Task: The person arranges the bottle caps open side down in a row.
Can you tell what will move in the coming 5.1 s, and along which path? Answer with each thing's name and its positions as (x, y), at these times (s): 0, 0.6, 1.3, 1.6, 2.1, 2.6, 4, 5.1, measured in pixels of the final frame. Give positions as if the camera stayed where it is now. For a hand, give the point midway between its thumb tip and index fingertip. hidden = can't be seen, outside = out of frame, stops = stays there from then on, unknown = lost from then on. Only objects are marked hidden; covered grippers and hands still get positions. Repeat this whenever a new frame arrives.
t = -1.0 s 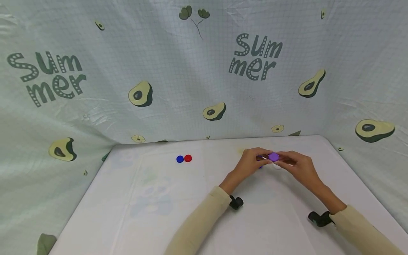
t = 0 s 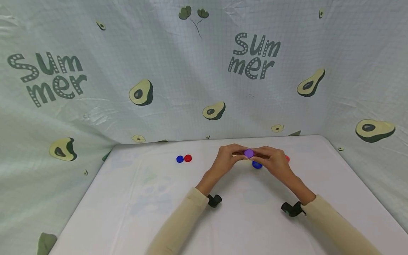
purple bottle cap: (249, 153) (237, 152) (228, 149) (222, 148) (214, 148) (204, 146) (196, 151) (196, 155)
left hand: (246, 154) (234, 153) (223, 151) (218, 149) (210, 149) (200, 148) (192, 152) (192, 156)
right hand: (249, 156) (236, 155) (227, 151) (222, 149) (213, 149) (202, 148) (195, 153) (195, 157)

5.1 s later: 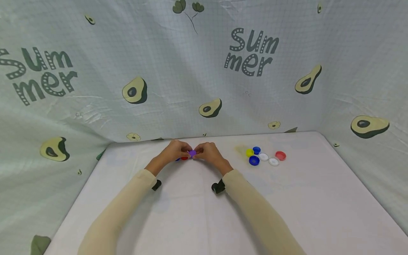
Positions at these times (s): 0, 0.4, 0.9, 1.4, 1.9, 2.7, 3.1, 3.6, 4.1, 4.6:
left hand: (188, 154) (189, 155) (189, 156) (190, 152) (211, 155) (244, 157) (247, 159) (250, 161) stops
right hand: (191, 155) (191, 156) (191, 157) (197, 156) (237, 162) (259, 163) (257, 161) stops

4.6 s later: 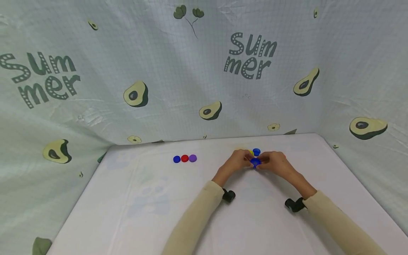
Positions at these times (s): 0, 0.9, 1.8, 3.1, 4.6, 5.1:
large blue bottle cap: (256, 161) (253, 153) (252, 149) (236, 148) (213, 154) (207, 151)
left hand: (251, 161) (249, 153) (246, 147) (231, 149) (209, 155) (203, 152)
right hand: (255, 163) (253, 154) (252, 151) (235, 150) (213, 155) (206, 152)

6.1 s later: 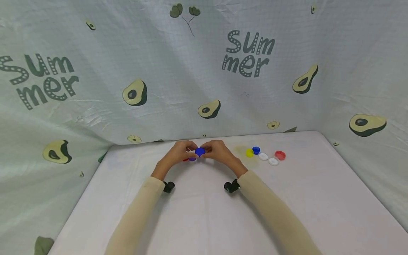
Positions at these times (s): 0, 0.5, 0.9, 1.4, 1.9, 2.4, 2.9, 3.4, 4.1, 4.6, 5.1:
left hand: (195, 153) (196, 153) (198, 154) (197, 156) (196, 156) (197, 157) (202, 153) (229, 153) (245, 153) (246, 152) (246, 149)
right hand: (198, 152) (199, 153) (200, 154) (200, 156) (199, 156) (199, 156) (209, 155) (242, 152) (250, 152) stops

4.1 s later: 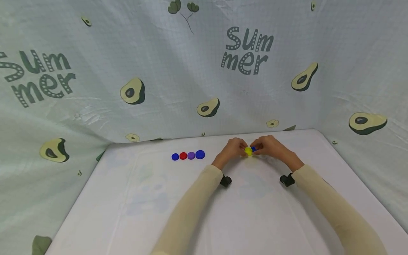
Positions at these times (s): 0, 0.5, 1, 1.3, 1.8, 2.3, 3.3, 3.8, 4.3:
yellow bottle cap: (249, 151) (248, 150) (248, 147) (248, 146) (245, 147) (241, 147) (231, 147) (223, 145) (221, 147)
left hand: (245, 152) (245, 151) (245, 148) (244, 147) (242, 147) (237, 147) (227, 148) (219, 146) (216, 147)
right hand: (249, 151) (247, 151) (248, 149) (247, 148) (245, 148) (240, 148) (230, 148) (223, 147) (221, 148)

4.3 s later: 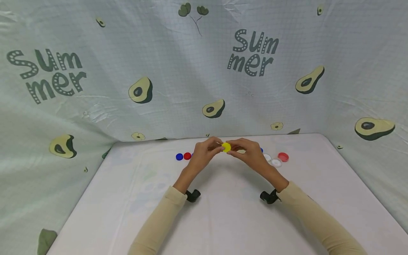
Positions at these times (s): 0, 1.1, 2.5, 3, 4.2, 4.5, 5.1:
yellow bottle cap: (226, 147) (209, 151) (186, 160) (182, 159) (175, 160) (175, 161) (177, 164)
left hand: (221, 147) (204, 153) (182, 161) (177, 160) (171, 161) (171, 161) (173, 164)
right hand: (226, 149) (208, 152) (184, 161) (180, 160) (174, 160) (175, 161) (178, 164)

